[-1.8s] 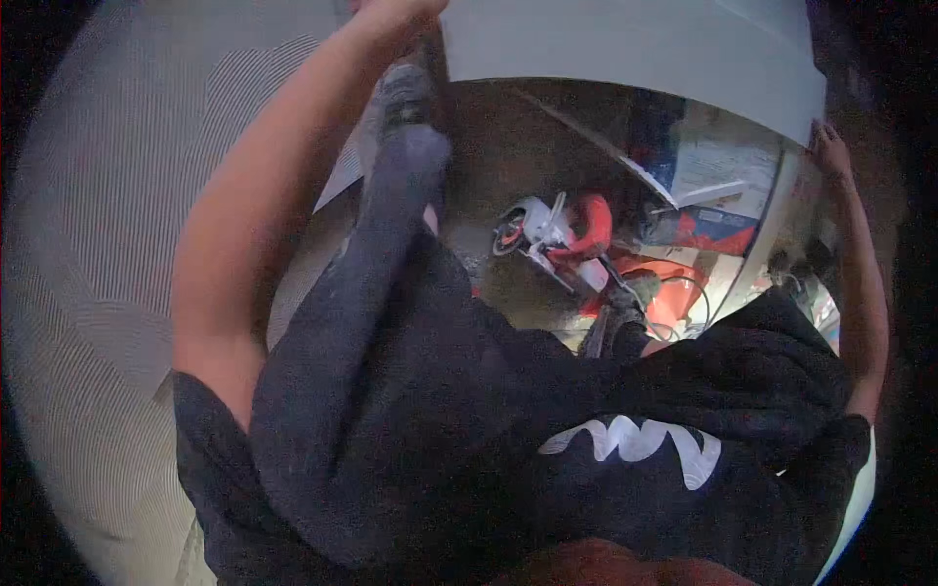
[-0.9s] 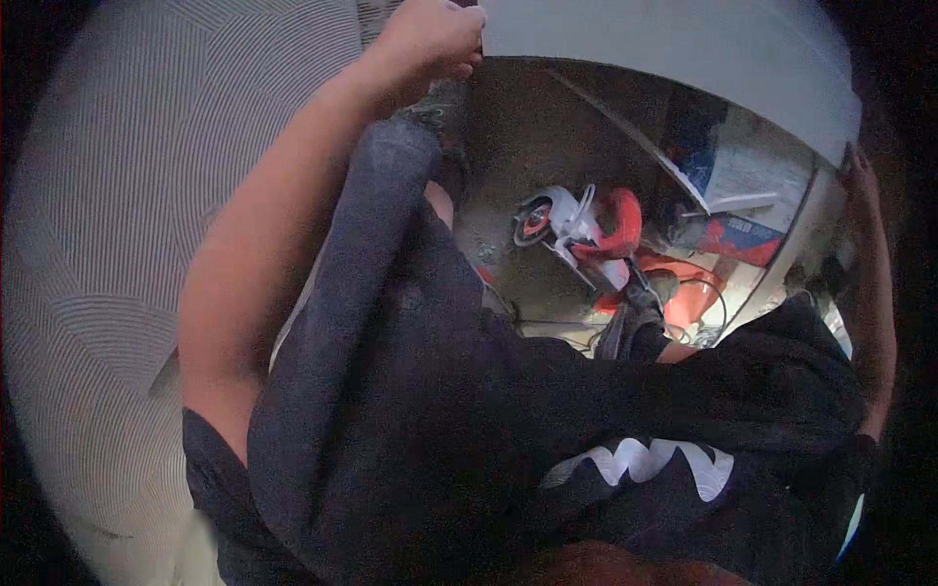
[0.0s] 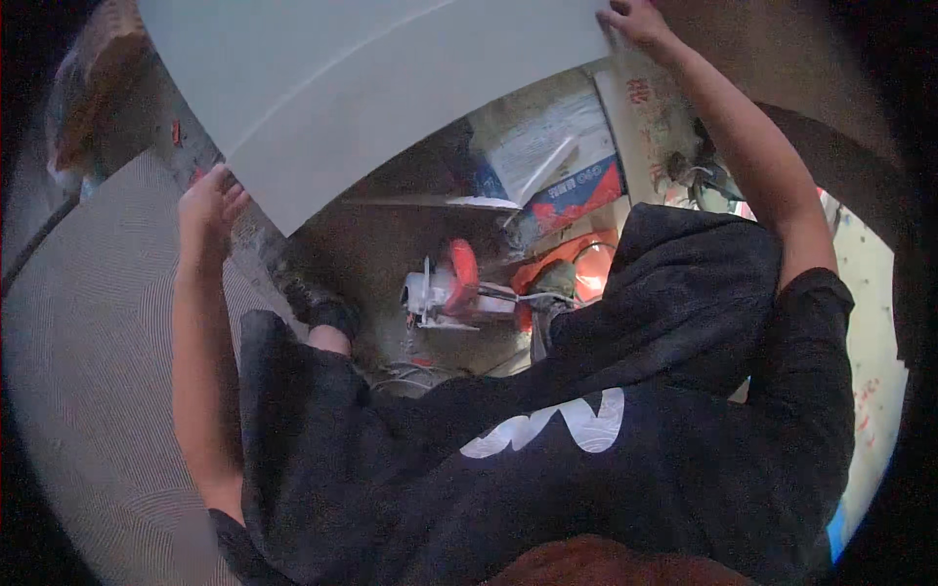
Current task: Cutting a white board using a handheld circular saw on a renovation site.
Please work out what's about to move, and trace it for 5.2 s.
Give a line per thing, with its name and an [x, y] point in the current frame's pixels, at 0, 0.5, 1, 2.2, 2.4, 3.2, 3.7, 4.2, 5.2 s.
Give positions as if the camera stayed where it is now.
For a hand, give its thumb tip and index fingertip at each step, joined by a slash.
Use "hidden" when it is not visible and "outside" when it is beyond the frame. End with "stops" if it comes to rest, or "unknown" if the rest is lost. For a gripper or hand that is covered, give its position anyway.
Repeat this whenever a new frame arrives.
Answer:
left hand: [221, 166]/[236, 163] [236, 169]/[241, 175] [244, 172]/[244, 175] [234, 166]/[242, 172] [239, 166]/[244, 169] [271, 211]/[281, 220] [256, 176]/[266, 184] [254, 175]/[268, 184] [258, 540]/[262, 551]
right hand: [600, 17]/[603, 16] [610, 21]/[598, 14] [596, 16]/[597, 10] [587, 19]/[587, 17] [591, 22]/[592, 22] [593, 22]/[598, 17] [603, 22]/[604, 16] [604, 21]/[603, 18] [512, 47]/[528, 36]

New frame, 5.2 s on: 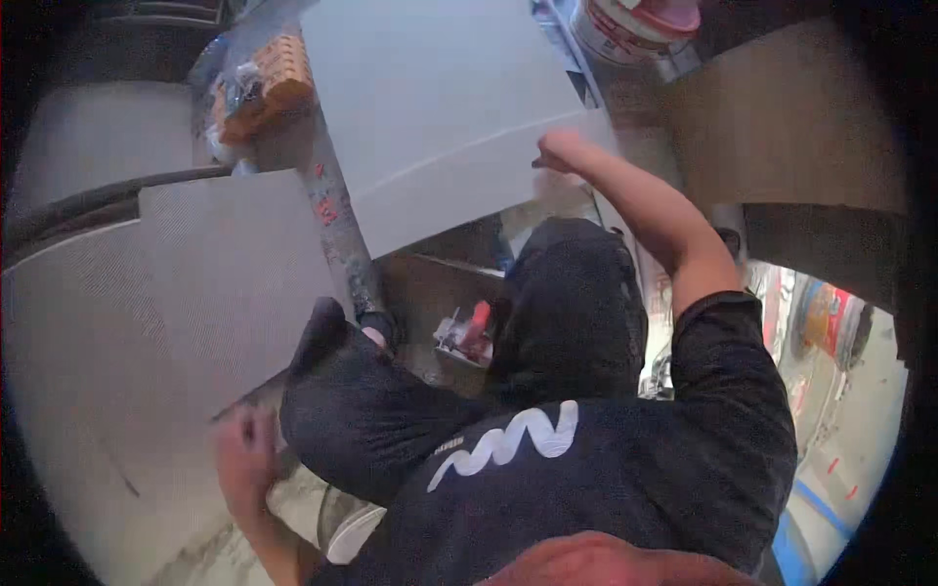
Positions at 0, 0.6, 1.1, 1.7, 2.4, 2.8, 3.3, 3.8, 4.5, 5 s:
narrow white board strip: [469, 179] [460, 180] [461, 180] [456, 179] [477, 184] [463, 177] [488, 187] [490, 178] [462, 190] [496, 183]
red-handled circular saw: [466, 334] [466, 334] [466, 334] [466, 334] [466, 334] [466, 334] [466, 336] [462, 341] [522, 311] [560, 228]
left hand: [266, 400]/[259, 419] [473, 548]/[459, 558] [465, 526]/[450, 533] [541, 455]/[525, 419] [501, 368]/[500, 347] [455, 204]/[462, 180] [474, 190]/[539, 174] [468, 188]/[528, 175] [475, 196]/[537, 169] [483, 183]/[539, 171]
right hand: [535, 165]/[549, 156] [526, 161]/[526, 149] [522, 159]/[526, 144] [523, 160]/[528, 144] [553, 163]/[555, 153] [527, 204]/[541, 206] [472, 310]/[488, 315] [448, 316]/[449, 321] [566, 349]/[541, 341] [597, 284]/[593, 261]

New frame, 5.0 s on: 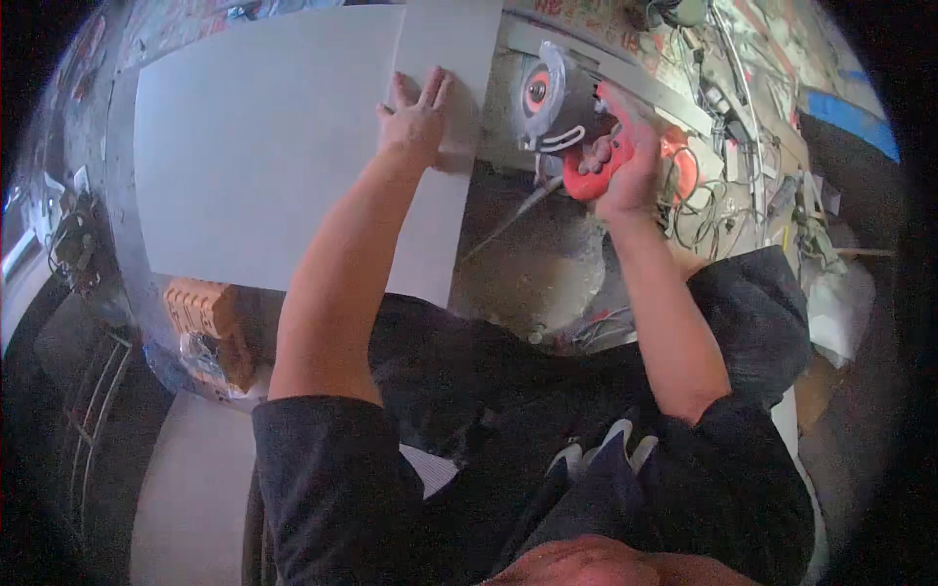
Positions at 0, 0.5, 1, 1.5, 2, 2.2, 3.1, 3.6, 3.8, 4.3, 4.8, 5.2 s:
narrow white board strip: [437, 132] [439, 136] [435, 146] [436, 150] [432, 150] [430, 152] [435, 162] [437, 170] [438, 174] stops
red-handled circular saw: [572, 120] [534, 74] [526, 69] [520, 71] [512, 129] [505, 177] [487, 310] [525, 286] [510, 296] [493, 293] [495, 292] [488, 305]
right hand: [632, 115]/[601, 97] [602, 69]/[571, 53] [592, 62]/[563, 49] [586, 60]/[558, 48] [574, 115]/[549, 107] [565, 168]/[540, 152] [522, 297]/[513, 302] [541, 298]/[535, 295] [522, 314]/[522, 307] [513, 318]/[516, 301] [514, 321]/[517, 306] [509, 335]/[511, 317]

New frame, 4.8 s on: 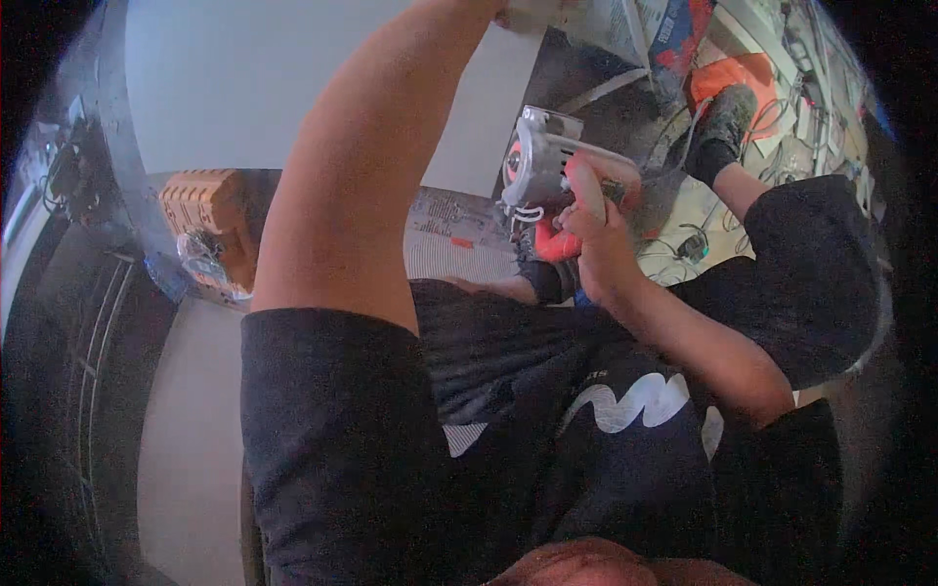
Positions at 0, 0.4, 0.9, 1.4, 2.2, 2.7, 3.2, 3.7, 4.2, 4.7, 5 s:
narrow white board strip: [494, 44] [489, 44] [490, 46] [461, 29] outside [446, 2] [444, 4] [447, 0] [450, 3] outside outside
red-handled circular saw: [557, 176] [546, 191] [568, 199] [707, 145] [669, 159] [664, 34] outside outside outside outside [749, 78]
left hand: [489, 18]/outside [492, 24]/outside [490, 25]/outside [471, 25]/outside [467, 10]/outside [446, 15]/outside [447, 11]/outside [445, 11]/outside [451, 4]/outside outside [441, 9]/outside
right hand: [569, 218]/[572, 202] [560, 235]/[562, 213] [598, 214]/[593, 201] [793, 184]/[748, 136] [745, 174]/[704, 141] [738, 51]/[702, 34] outside outside outside outside [831, 85]/[781, 49]

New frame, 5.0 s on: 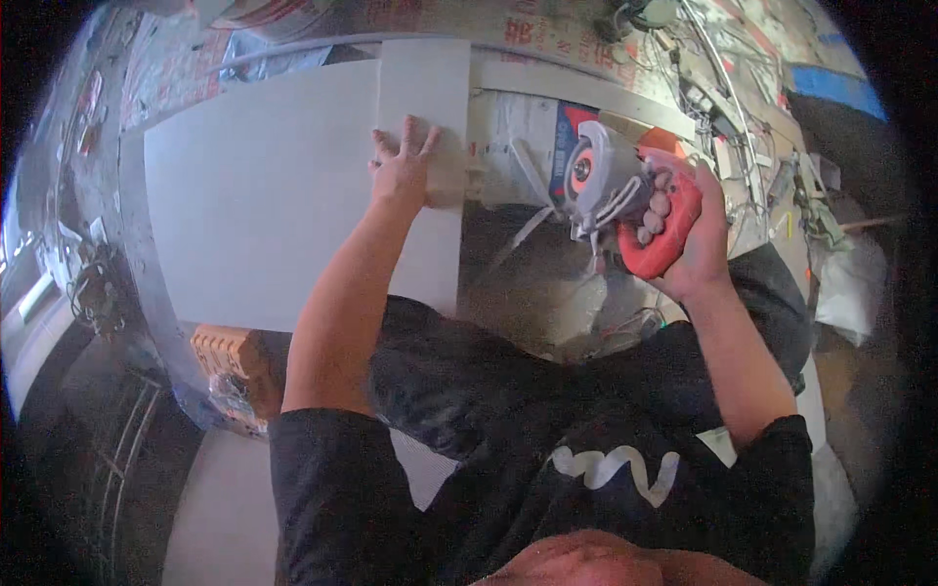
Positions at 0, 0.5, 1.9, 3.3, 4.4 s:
red-handled circular saw: [623, 198] [539, 137] [501, 111] [517, 120] [501, 114]
right hand: [686, 159]/[643, 157] [596, 121]/[565, 114] [546, 98]/[519, 87] [564, 103]/[540, 99] [550, 91]/[520, 86]

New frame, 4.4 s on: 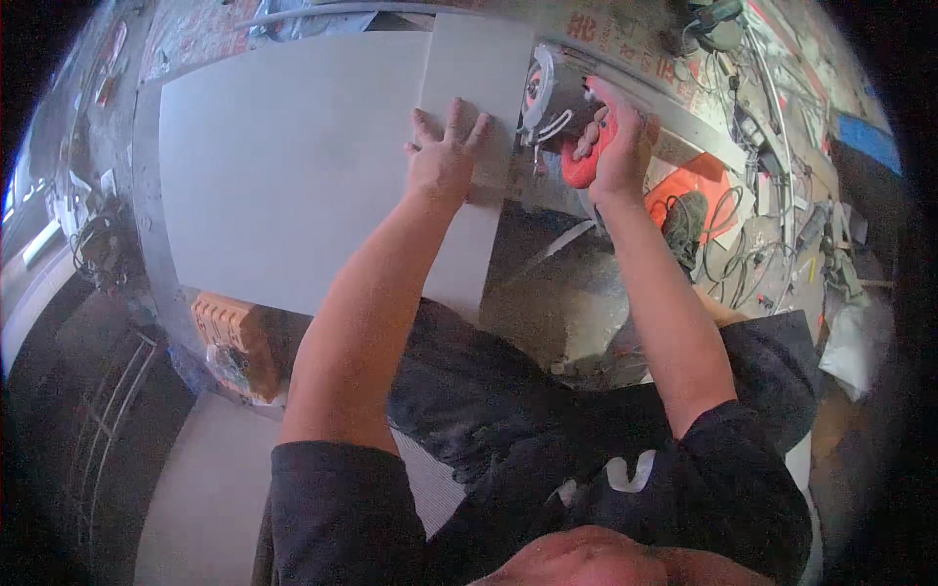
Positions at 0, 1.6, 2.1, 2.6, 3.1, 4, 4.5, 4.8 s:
narrow white board strip: [460, 164] [386, 237] [315, 242] [309, 309] [302, 196] stops
red-handled circular saw: [569, 114] [694, 143] [700, 184] [700, 166] [696, 196] [678, 229] [679, 228] [684, 222]
left hand: [460, 176]/[485, 121] [406, 266]/[338, 213] [337, 224]/[289, 189] [341, 218]/[290, 176] [260, 253]/[253, 240] [257, 259]/[253, 256] [297, 209]/[288, 212] [704, 459]/[683, 397]
right hand: [628, 101]/[595, 88] [739, 71]/[711, 97] [751, 120]/[722, 147] [748, 122]/[709, 130] [746, 131]/[709, 160] [718, 151]/[695, 188] [713, 158]/[687, 188] [719, 149]/[687, 174]

